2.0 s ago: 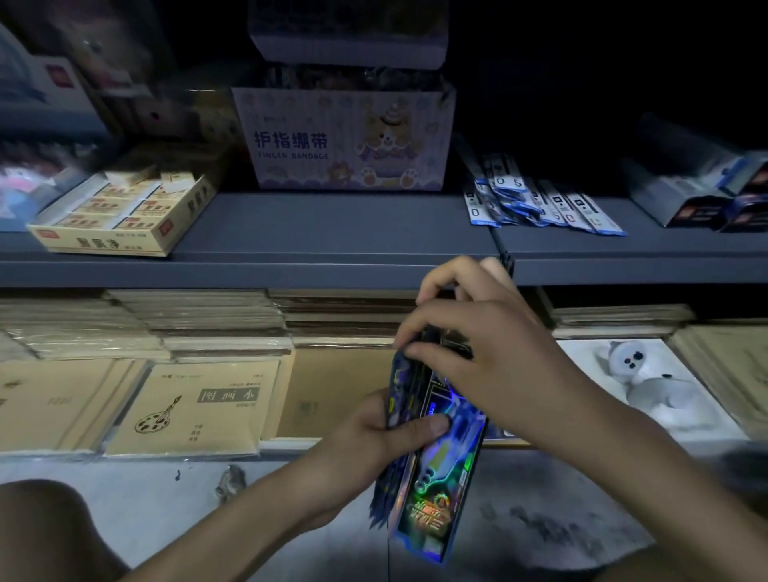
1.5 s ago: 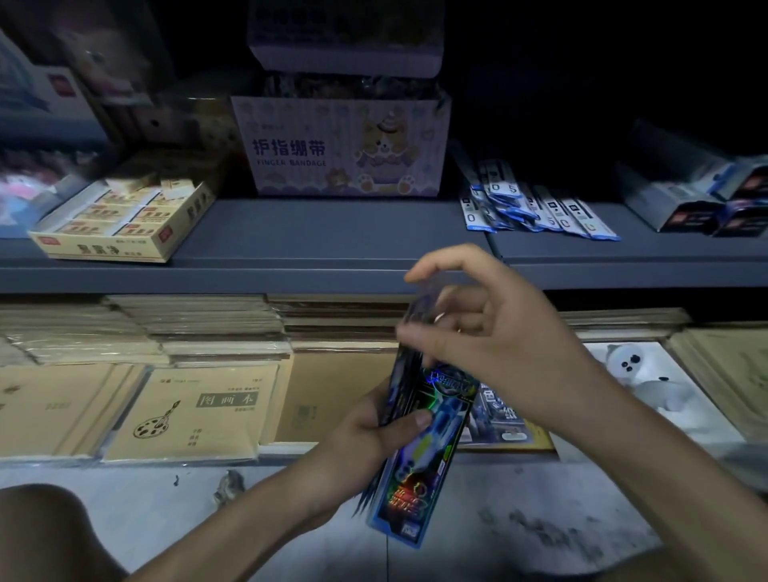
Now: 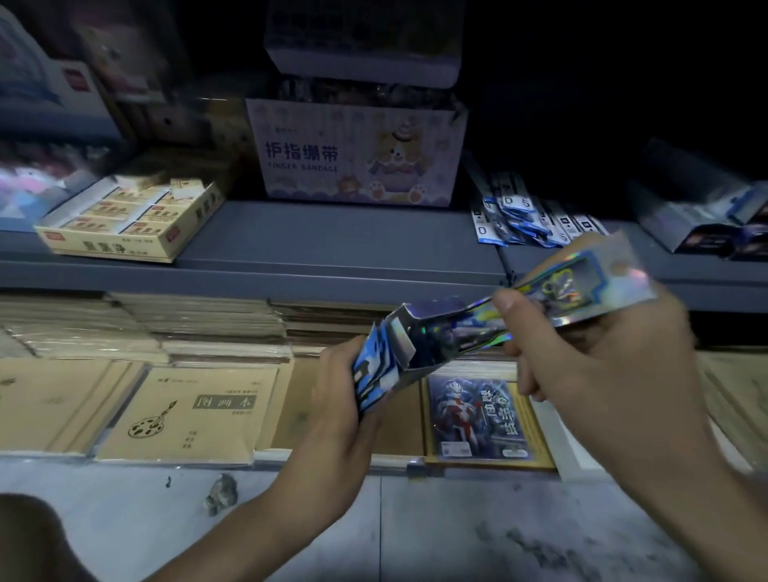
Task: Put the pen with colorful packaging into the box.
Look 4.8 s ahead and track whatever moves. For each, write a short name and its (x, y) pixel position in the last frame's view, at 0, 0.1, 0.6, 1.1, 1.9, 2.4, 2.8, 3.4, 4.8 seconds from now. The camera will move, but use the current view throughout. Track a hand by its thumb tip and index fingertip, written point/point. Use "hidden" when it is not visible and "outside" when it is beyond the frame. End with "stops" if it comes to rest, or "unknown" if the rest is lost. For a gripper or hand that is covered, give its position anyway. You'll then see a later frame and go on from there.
holographic blue pen box: (408, 354) (418, 350) (418, 350) (413, 356) (432, 364) (423, 442) (432, 475) (426, 463) (402, 372)
bunch of blue pen packets: (373, 370) (380, 373) (383, 376) (381, 377) (401, 375) (384, 430) (391, 457) (399, 425) (370, 363)
pen in holographic packet: (534, 302) (504, 317) (451, 329) hidden hidden hidden hidden hidden hidden
pen in holographic packet: hidden hidden hidden hidden hidden hidden hidden (419, 385) (570, 260)
left hand: (382, 393)/(384, 341) (384, 398)/(392, 347) (386, 399)/(389, 348) (382, 400)/(392, 353) (408, 400)/(412, 344) (424, 420)/(427, 390) (435, 447)/(445, 410) (428, 441)/(436, 396) (388, 392)/(379, 341)
right hand: (490, 287)/(524, 312) (460, 305)/(497, 329) (437, 330)/(465, 358) (433, 353)/(420, 377) (439, 346)/(428, 374) (447, 340)/(442, 305) (413, 386)/(418, 364) (447, 337)/(456, 336) (538, 253)/(542, 296)

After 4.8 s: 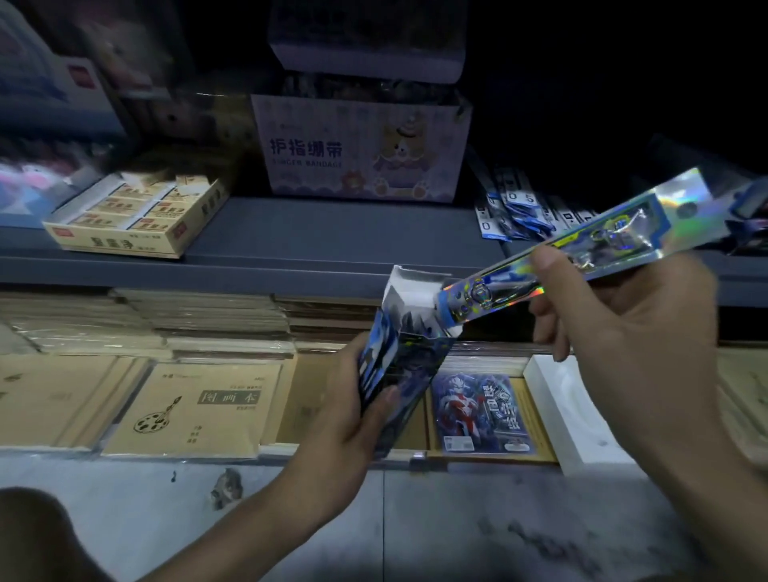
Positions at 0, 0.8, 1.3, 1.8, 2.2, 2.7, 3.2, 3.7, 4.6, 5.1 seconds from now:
holographic blue pen box: (408, 366) (403, 339) (405, 337) (412, 337) (419, 344) (427, 371) (429, 472) (431, 503) (421, 476) (399, 411)
bunch of blue pen packets: (376, 358) (382, 369) (381, 367) (389, 373) (396, 384) (401, 376) (397, 442) (397, 463) (390, 440) (364, 399)
pen in holographic packet: (576, 254) (524, 280) (461, 302) (454, 318) hidden hidden hidden hidden hidden hidden
pen in holographic packet: hidden hidden hidden hidden hidden hidden hidden (415, 415) (427, 377) (552, 253)
left hand: (394, 386)/(384, 335) (371, 393)/(375, 339) (375, 394)/(384, 338) (378, 401)/(383, 341) (384, 406)/(388, 342) (406, 403)/(408, 367) (428, 435)/(450, 419) (437, 471)/(455, 455) (424, 443)/(433, 409) (390, 399)/(396, 359)
right hand: (544, 247)/(548, 290) (496, 280)/(504, 308) (474, 295)/(478, 312) (449, 328)/(456, 355) (439, 343)/(422, 392) (461, 355)/(455, 376) (425, 374)/(417, 340) (417, 376)/(419, 371) (412, 389)/(417, 378) (563, 239)/(565, 271)

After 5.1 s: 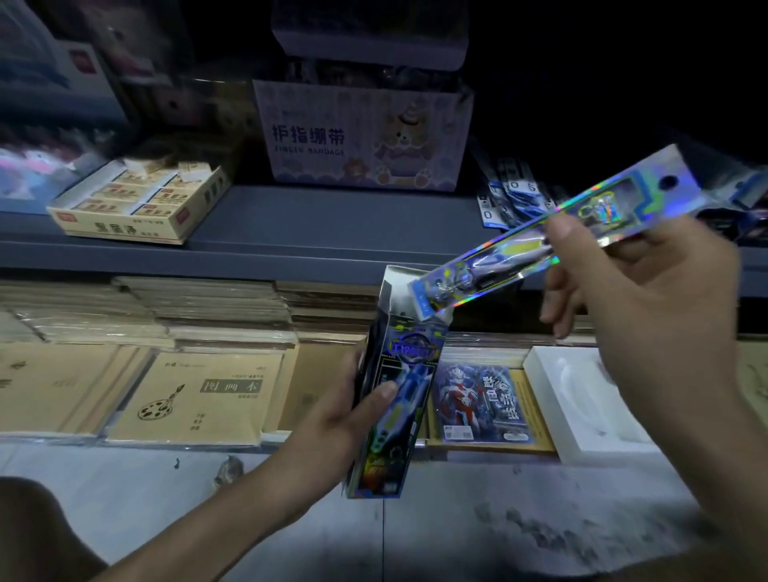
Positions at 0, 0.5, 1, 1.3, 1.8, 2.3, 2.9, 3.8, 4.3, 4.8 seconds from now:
holographic blue pen box: (400, 396) (403, 341) (407, 321) (399, 314) (403, 312) (406, 314) (414, 329) (422, 413) (432, 468) (410, 471)
bunch of blue pen packets: (365, 384) (372, 351) (383, 358) (381, 350) (383, 347) (385, 352) (390, 364) (389, 400) (405, 425) (399, 392)
pen in holographic packet: (552, 238) (568, 244) (475, 296) (470, 285) (453, 286) (448, 293) hidden hidden hidden hidden
left hand: (390, 384)/(397, 345) (382, 380)/(380, 320) (374, 385)/(374, 324) (375, 378)/(372, 320) (378, 377)/(374, 315) (382, 379)/(376, 321) (377, 384)/(376, 323) (427, 392)/(430, 361) (441, 432)/(466, 410) (429, 428)/(451, 410)
right hand: (563, 223)/(565, 255) (538, 227)/(544, 279) (431, 301)/(453, 305) (446, 297)/(451, 302) (439, 313)/(444, 304) (426, 314)/(500, 351) (438, 360)/(409, 370) (479, 319)/(462, 311) (435, 368)/(436, 359) (433, 340)/(425, 333)

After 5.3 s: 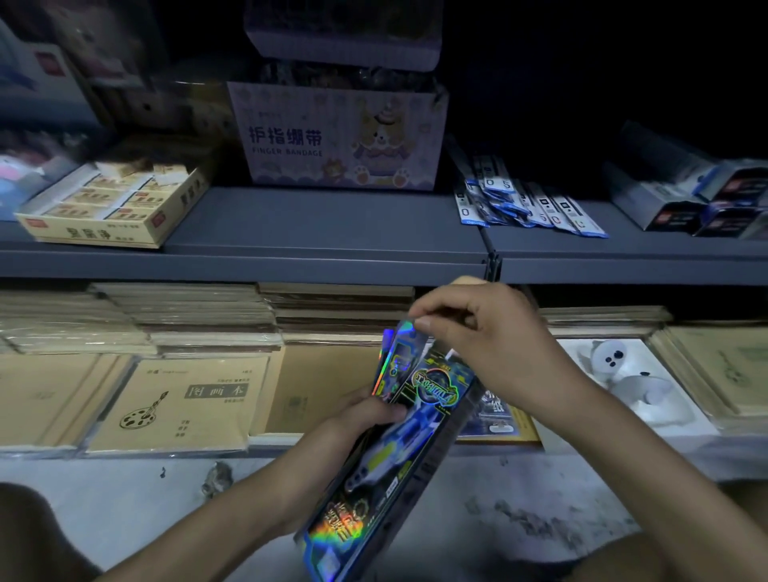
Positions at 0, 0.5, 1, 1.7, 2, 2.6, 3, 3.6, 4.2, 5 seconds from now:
holographic blue pen box: (394, 462) (394, 465) (393, 457) (395, 447) (396, 397) (391, 343) (402, 340) (393, 318) (392, 324) (391, 314)
bunch of blue pen packets: (379, 372) (384, 374) (382, 375) (363, 419) (370, 351) (376, 363) (390, 381) (381, 356) (388, 363) (386, 352)
pen in holographic packet: (398, 370) (408, 362) (414, 340) (484, 270) (547, 242) (558, 252) (485, 297) (463, 277) (471, 282) (445, 295)
left hand: (415, 456)/(419, 439) (408, 434)/(438, 403) (422, 443)/(429, 380) (398, 405)/(402, 378) (389, 388)/(382, 351) (375, 395)/(365, 339) (377, 404)/(371, 342) (376, 378)/(365, 326) (377, 380)/(364, 321) (371, 370)/(352, 316)
right hand: (419, 326)/(410, 325) (432, 326)/(426, 325) (419, 334)/(427, 320) (468, 278)/(485, 284) (531, 244)/(545, 295) (534, 254)/(534, 318) (447, 318)/(472, 345) (448, 301)/(453, 303) (469, 283)/(472, 291) (433, 308)/(502, 349)

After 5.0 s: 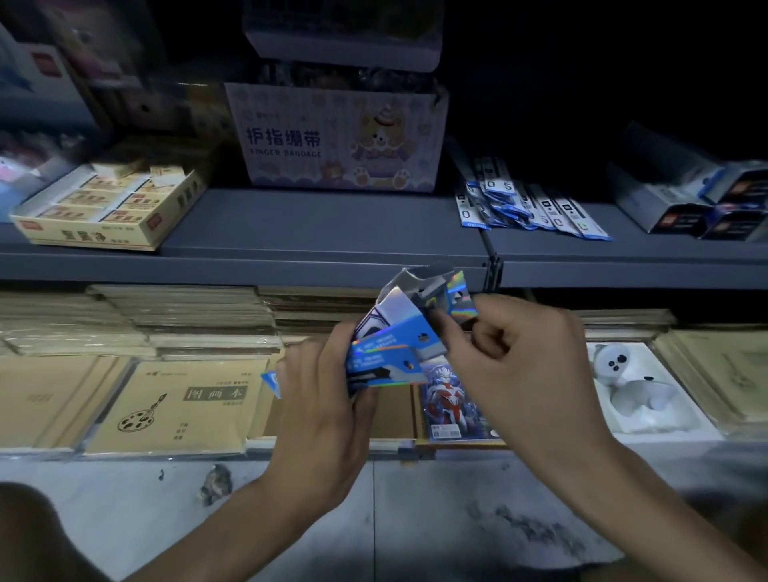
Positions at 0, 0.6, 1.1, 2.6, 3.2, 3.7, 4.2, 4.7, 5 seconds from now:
holographic blue pen box: (390, 318) (378, 316) (391, 330) (361, 394) (397, 419) (405, 422) (417, 386) (409, 407) (413, 440)
bunch of blue pen packets: (384, 358) (374, 356) (383, 374) (322, 370) (392, 324) (389, 321) (388, 325) (389, 335) (398, 362)
pen in holographic packet: (444, 300) (426, 299) (429, 312) hidden hidden hidden hidden hidden hidden
pen in holographic packet: hidden hidden hidden hidden (406, 302) (401, 306) (405, 309) (424, 275) (436, 289)
left hand: (369, 376)/(350, 321) (361, 377)/(342, 319) (362, 394)/(353, 329) (355, 367)/(359, 331) (414, 368)/(436, 363) (412, 334)/(430, 337) (436, 380)/(436, 351) (428, 385)/(426, 349) (440, 408)/(451, 366)
right hand: (432, 313)/(502, 356) (434, 345)/(404, 340) (439, 380)/(406, 375) (442, 325)/(434, 314) (427, 291)/(426, 258) (409, 293)/(424, 283) (423, 274)/(441, 264) (453, 259)/(468, 238) (424, 320)/(432, 306)

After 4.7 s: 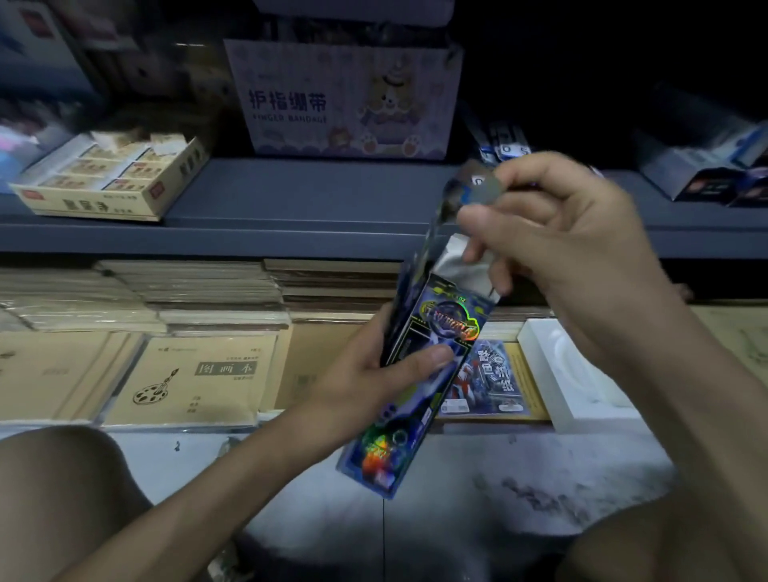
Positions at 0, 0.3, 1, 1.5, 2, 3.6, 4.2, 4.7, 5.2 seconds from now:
holographic blue pen box: (420, 378) (425, 411) (396, 311) (398, 292) (393, 293) (392, 302) (413, 314) (416, 319) (420, 324)
bunch of blue pen packets: (400, 306) (409, 334) (360, 312) (369, 305) (365, 305) (377, 329) (401, 341) (394, 326) (387, 312)
pen in holographic packet: (438, 240) (449, 256) hidden hidden (536, 222) (417, 290) hidden hidden hidden
left hand: (440, 356)/(438, 321) (453, 379)/(463, 337) (403, 341)/(381, 306) (391, 332)/(374, 300) (386, 329)/(367, 309) (381, 346)/(372, 306) (395, 352)/(390, 302) unknown
right hand: (469, 222)/(485, 200) (437, 289)/(445, 275) unknown

